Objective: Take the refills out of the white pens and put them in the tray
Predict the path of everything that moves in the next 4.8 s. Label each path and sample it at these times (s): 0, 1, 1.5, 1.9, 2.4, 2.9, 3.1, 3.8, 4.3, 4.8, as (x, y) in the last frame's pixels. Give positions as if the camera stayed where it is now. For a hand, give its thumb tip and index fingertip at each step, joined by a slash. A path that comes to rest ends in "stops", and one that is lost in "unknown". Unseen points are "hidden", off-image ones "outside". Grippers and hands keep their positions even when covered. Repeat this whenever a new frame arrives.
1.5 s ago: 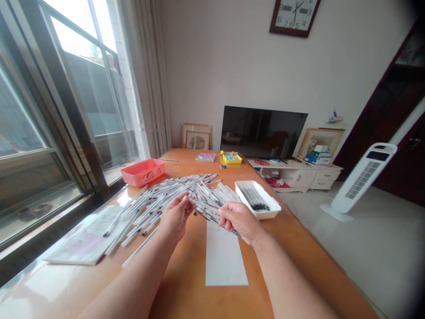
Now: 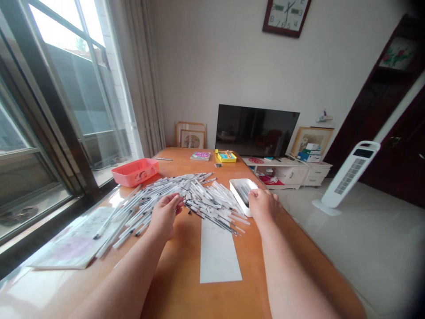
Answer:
left hand: (182, 195)/(179, 195) (179, 194)/(177, 195) (181, 194)/(179, 195) (183, 195)/(183, 197) (191, 197)/(193, 201) (176, 192)/(176, 197) (176, 192)/(176, 197) (159, 189)/(160, 192) (166, 188)/(167, 194) (167, 189)/(167, 194)
right hand: (252, 194)/(250, 194) (223, 213)/(221, 214) (213, 207)/(214, 206) (218, 205)/(216, 208) (208, 208)/(206, 212) (214, 208)/(214, 208) (214, 207)/(215, 209) (216, 209)/(214, 209) (214, 211)/(213, 212) (214, 213)/(212, 215)

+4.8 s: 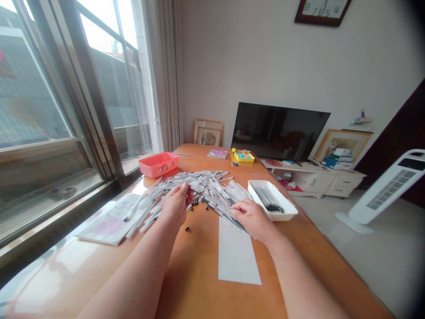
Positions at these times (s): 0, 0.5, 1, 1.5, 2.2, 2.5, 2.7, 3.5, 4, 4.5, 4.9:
left hand: (190, 182)/(189, 187) (190, 183)/(190, 187) (202, 188)/(202, 190) (195, 183)/(210, 191) (206, 190)/(214, 195) (212, 193)/(219, 197) (202, 186)/(205, 191) (207, 204)/(207, 206) (212, 198)/(212, 199) (214, 199)/(213, 201) (215, 198)/(214, 203)
right hand: (234, 212)/(232, 213) (235, 211)/(233, 212) (233, 211)/(230, 213) (231, 213)/(229, 216) (233, 207)/(228, 205) (225, 212)/(221, 213) (230, 210)/(226, 211) stops

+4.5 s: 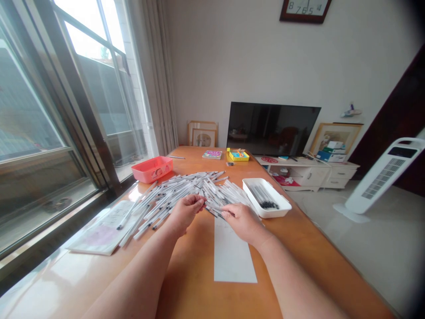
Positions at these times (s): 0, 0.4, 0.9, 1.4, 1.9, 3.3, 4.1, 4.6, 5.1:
left hand: (207, 200)/(207, 203) (208, 200)/(207, 204) (206, 199)/(207, 200) (203, 195)/(204, 196) (202, 193)/(204, 194) (202, 194)/(200, 200) (201, 194)/(201, 200) (201, 195)/(201, 198) (199, 192)/(202, 196)
right hand: (224, 214)/(218, 212) (224, 213)/(220, 212) (222, 212)/(219, 215) (224, 209)/(219, 209) (221, 209)/(218, 215) (218, 210)/(216, 217) (218, 209)/(218, 220) stops

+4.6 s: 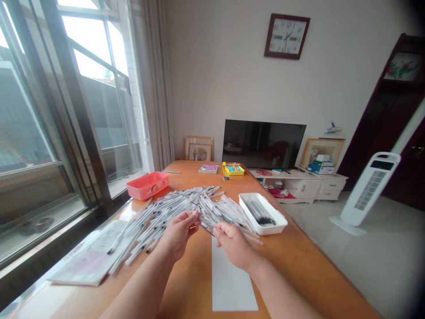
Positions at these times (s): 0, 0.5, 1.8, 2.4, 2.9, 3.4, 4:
translucent white pen with black tip: (214, 230) (214, 230) (217, 234) (217, 237) (235, 217) stops
left hand: (199, 213)/(199, 217) (197, 210)/(199, 214) (202, 212)/(204, 214) (199, 211)/(203, 210) (202, 222)/(205, 220) (204, 229)/(209, 228) (203, 230)/(206, 229)
right hand: (215, 228)/(215, 240) (215, 227)/(216, 241) (216, 226)/(211, 237) (217, 227)/(212, 237) (234, 211)/(232, 216) stops

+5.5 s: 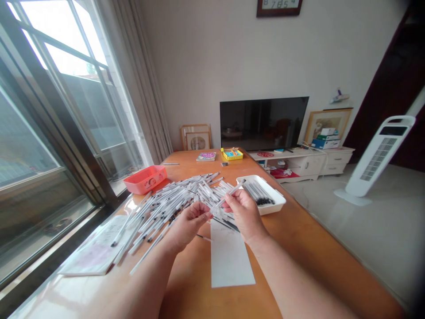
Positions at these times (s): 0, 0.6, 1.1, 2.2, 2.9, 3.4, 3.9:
translucent white pen with black tip: (226, 198) (226, 198) (223, 201) (223, 200) (268, 179) (266, 189) (264, 188)
left hand: (212, 213)/(210, 214) (212, 212)/(213, 215) (211, 215)/(213, 218) (207, 211)/(207, 216) (199, 204)/(199, 203) stops
right hand: (227, 193)/(229, 197) (222, 197)/(224, 200) (219, 199)/(222, 202) (228, 192)/(229, 194) (274, 183)/(276, 183) (274, 193)/(271, 194) (273, 190)/(272, 189)

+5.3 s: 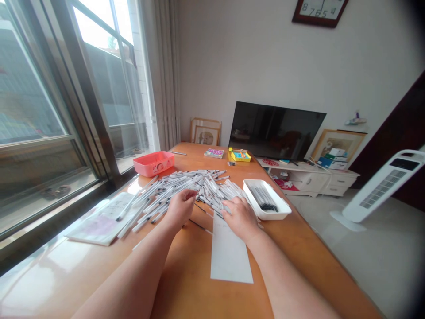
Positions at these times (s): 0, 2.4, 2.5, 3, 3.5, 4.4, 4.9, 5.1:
thin black pen refill: hidden (234, 197) (233, 195) (235, 194) (235, 195) (234, 197) (231, 200) (228, 203)
white pen barrel: hidden hidden hidden hidden hidden (208, 202) (212, 206) (213, 211)
left hand: (197, 198)/(199, 195) (180, 186)/(179, 183) (182, 187)/(182, 184) (193, 190)/(193, 190) unknown
right hand: (224, 210)/(222, 204) (243, 195)/(242, 195) (243, 195)/(243, 195) (245, 193)/(244, 195) (245, 193)/(245, 195) (245, 193)/(245, 192) (243, 193)/(243, 192) (240, 195)/(244, 190)

